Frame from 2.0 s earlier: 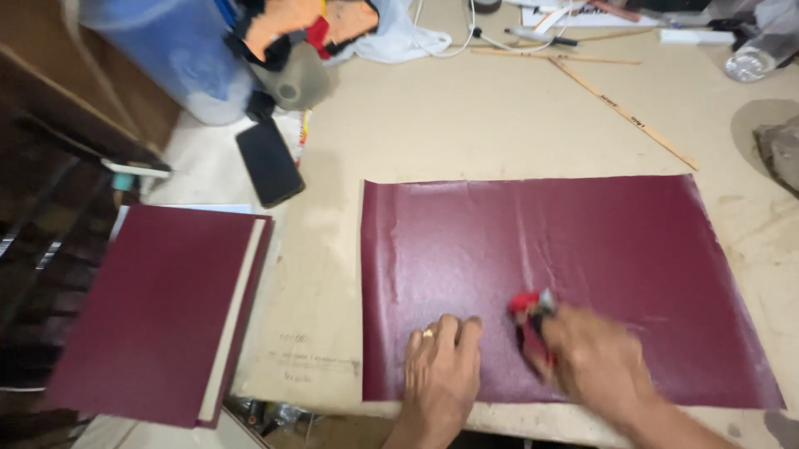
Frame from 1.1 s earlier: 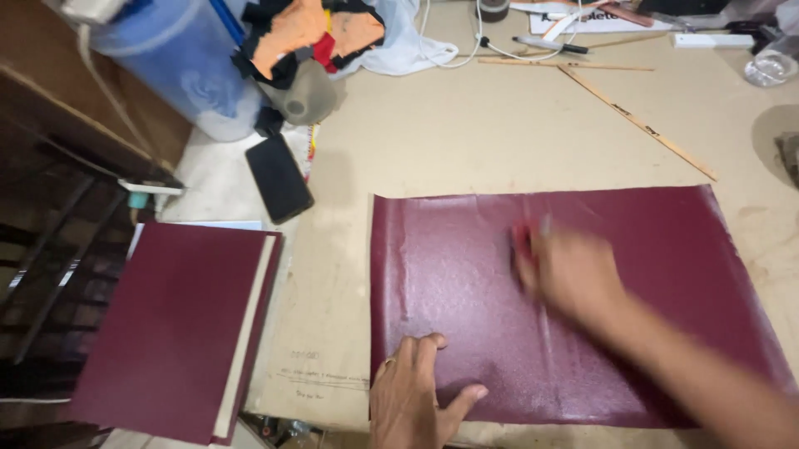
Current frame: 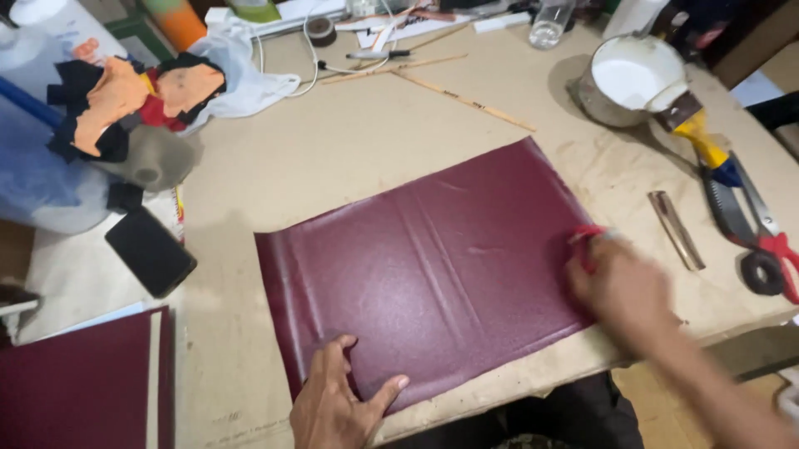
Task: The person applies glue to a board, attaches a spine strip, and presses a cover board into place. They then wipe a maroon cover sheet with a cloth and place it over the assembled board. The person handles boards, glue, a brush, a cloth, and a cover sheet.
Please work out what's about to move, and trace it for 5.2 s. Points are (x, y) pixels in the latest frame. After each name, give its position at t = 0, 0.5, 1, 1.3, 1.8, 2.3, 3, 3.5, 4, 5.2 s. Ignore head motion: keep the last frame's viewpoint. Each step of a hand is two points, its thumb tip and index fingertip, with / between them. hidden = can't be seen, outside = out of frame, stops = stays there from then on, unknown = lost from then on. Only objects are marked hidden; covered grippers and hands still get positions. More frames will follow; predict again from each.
maroon book cover: (437, 268) (437, 268) (437, 268) (437, 268) (437, 268) (437, 268) (479, 298) (503, 316) (490, 285) (466, 285)
red multicolored cloth wad: (584, 249) (479, 303) (461, 290) (437, 171) (415, 219) (547, 195) (591, 211) (721, 425) (633, 300) (388, 386)
left hand: (404, 380)/(351, 343) (411, 382)/(354, 340) (409, 384)/(350, 339) (408, 382)/(349, 339) (407, 384)/(343, 339) (402, 390)/(342, 342) (407, 390)/(353, 344) outside/(562, 408) (520, 373)/(507, 362) (345, 421)/(325, 372)
right hand: (566, 273)/(582, 282) (479, 315)/(491, 306) (456, 296)/(465, 284) (438, 187)/(453, 188) (421, 222)/(424, 210) (536, 196)/(561, 209) (588, 225)/(601, 229) (712, 445)/(688, 431) (627, 319)/(649, 337) (405, 375)/(403, 371)

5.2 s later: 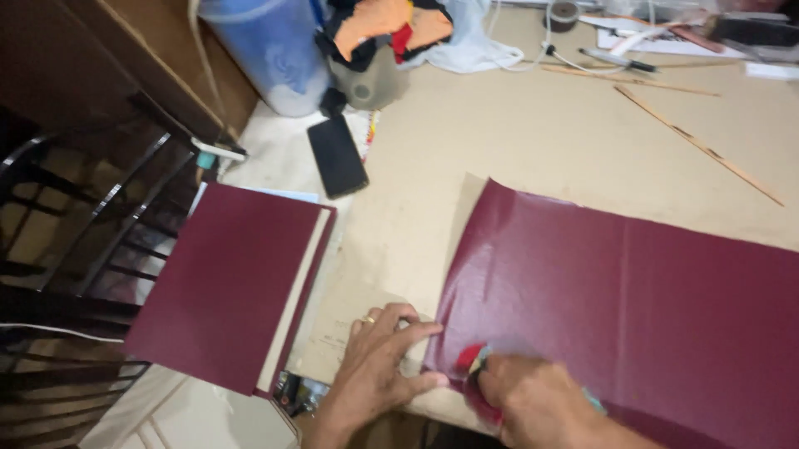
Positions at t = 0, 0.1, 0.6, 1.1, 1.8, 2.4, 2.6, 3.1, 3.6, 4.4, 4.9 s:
maroon book cover: (637, 331) (637, 331) (637, 331) (637, 331) (637, 331) (637, 331) (637, 331) (637, 331) (637, 331) (633, 336) (601, 329)
red multicolored cloth wad: (477, 374) (474, 309) (467, 242) (483, 176) (552, 317) (465, 173) (589, 200) (591, 199) (611, 315) outside outside
left hand: (444, 383)/(440, 329) (443, 385)/(439, 331) (440, 385)/(429, 332) (441, 381)/(409, 343) (447, 389)/(441, 336) (450, 382)/(448, 320) (452, 379)/(449, 323) (454, 383)/(449, 321) (447, 381)/(440, 322) (468, 359)/(436, 305) (423, 306)/(411, 287)
right hand: (499, 373)/(497, 368) (480, 324)/(486, 321) (472, 261)/(481, 265) (470, 181)/(485, 197) (535, 344)/(555, 354) (460, 171)/(480, 184) (572, 213)/(581, 201) (572, 215)/(583, 229) (601, 322)/(624, 338) outside outside

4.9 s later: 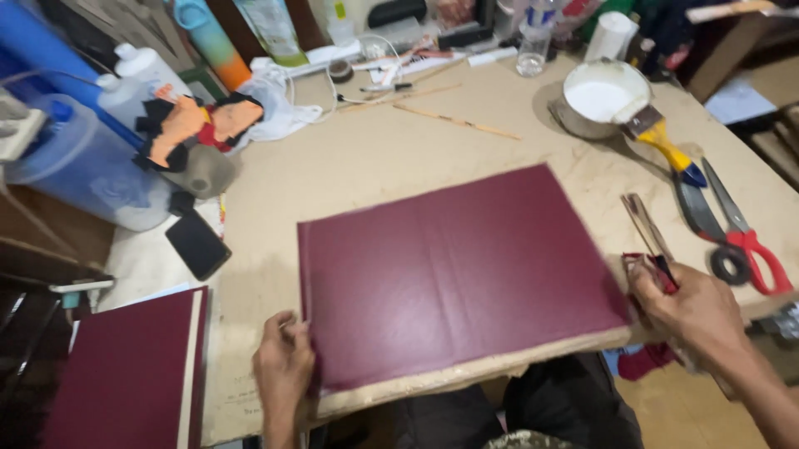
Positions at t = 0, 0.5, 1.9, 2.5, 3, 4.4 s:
maroon book cover: (452, 277) (435, 275) stops
red multicolored cloth wad: (652, 273) (488, 272) (450, 347) (385, 293) (353, 374) (318, 352)
left hand: (302, 326)/(293, 315) (442, 305)/(417, 274) (367, 359)/(359, 294) (322, 393)/(305, 381) (301, 403)/(303, 382) (309, 398)/(307, 387)
right hand: (630, 269)/(657, 309) (482, 281)/(495, 279) (448, 359)/(458, 356) (393, 314)/(402, 304) (374, 380)/(375, 372) (310, 355)/(330, 350)

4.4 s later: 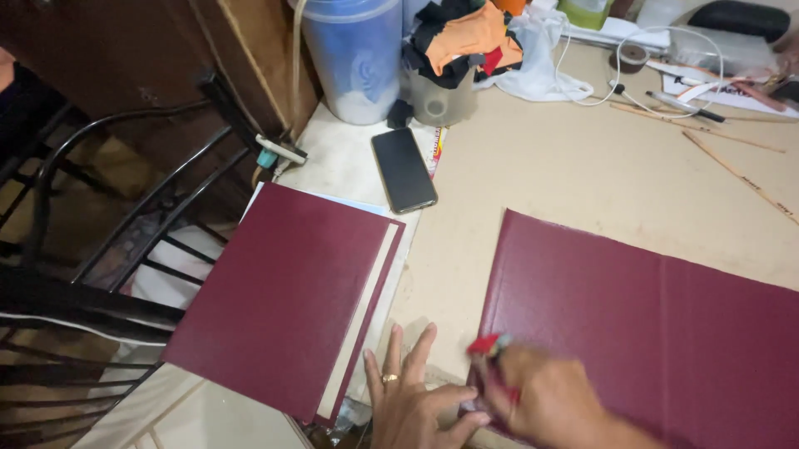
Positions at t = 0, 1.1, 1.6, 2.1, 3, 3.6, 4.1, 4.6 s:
maroon book cover: (677, 362) (677, 362) (677, 362) (677, 362) (630, 337) (624, 407) (634, 392) (646, 380)
red multicolored cloth wad: (489, 362) (604, 346) (582, 292) outside outside outside outside (663, 328)
right hand: (484, 362)/(501, 367) (607, 365)/(618, 372) (588, 311)/(598, 316) outside outside outside outside (657, 329)/(674, 343)

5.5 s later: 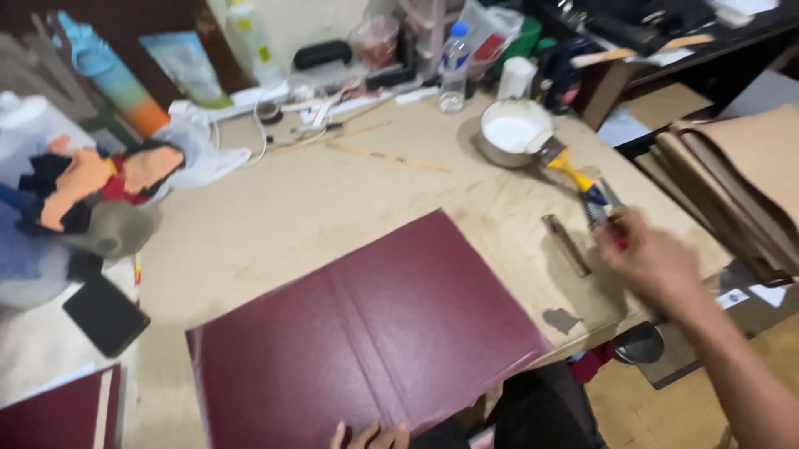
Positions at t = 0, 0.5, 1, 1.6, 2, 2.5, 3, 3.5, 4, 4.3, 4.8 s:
red multicolored cloth wad: (614, 232) hidden hidden hidden hidden hidden hidden hidden (592, 223) stops
flat brown creasing stick: (567, 244) (567, 244) (559, 233) (410, 352) (354, 263) (398, 393) (380, 336) (359, 253) (419, 372) (519, 323) (448, 251)
right hand: (592, 233)/(606, 229) (662, 195)/(695, 174) (554, 240)/(557, 223) (442, 359)/(410, 344) (383, 263)/(353, 261) (423, 401)/(392, 379) (400, 343)/(370, 331) (379, 260)/(366, 265) (454, 416)/(415, 371) (537, 340)/(520, 319) (473, 268)/(449, 256)

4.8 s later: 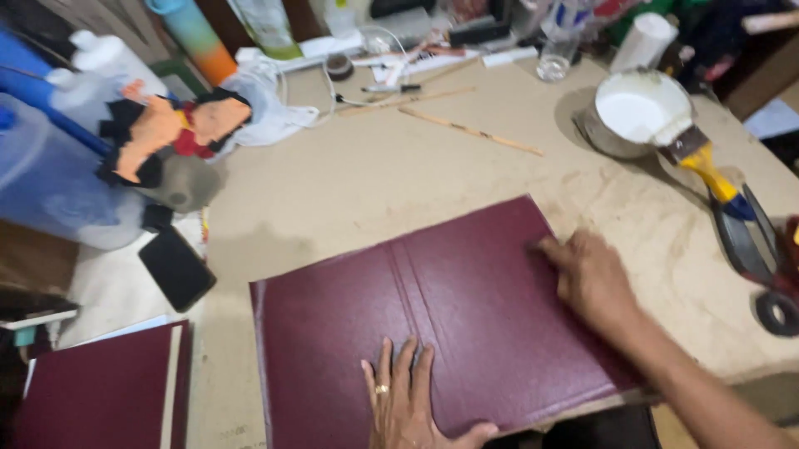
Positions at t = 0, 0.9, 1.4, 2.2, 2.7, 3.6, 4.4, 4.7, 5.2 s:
flat brown creasing stick: (537, 248) (478, 223) (473, 202) (361, 267) (405, 244) (435, 321) (339, 340) (324, 307) (330, 358)
left hand: (495, 428)/(428, 348) (500, 426)/(425, 344) (448, 439)/(390, 372) outside/(273, 439) outside/(306, 410) (344, 439)/(328, 410) outside/(303, 411) outside/(309, 401) outside/(301, 406)
right hand: (565, 272)/(537, 253) (503, 234)/(477, 223) (500, 228)/(476, 215) (384, 273)/(368, 270) (424, 242)/(403, 238) (468, 328)/(445, 328) (364, 351)/(350, 351) (350, 306)/(320, 306) (350, 349)/(323, 343)

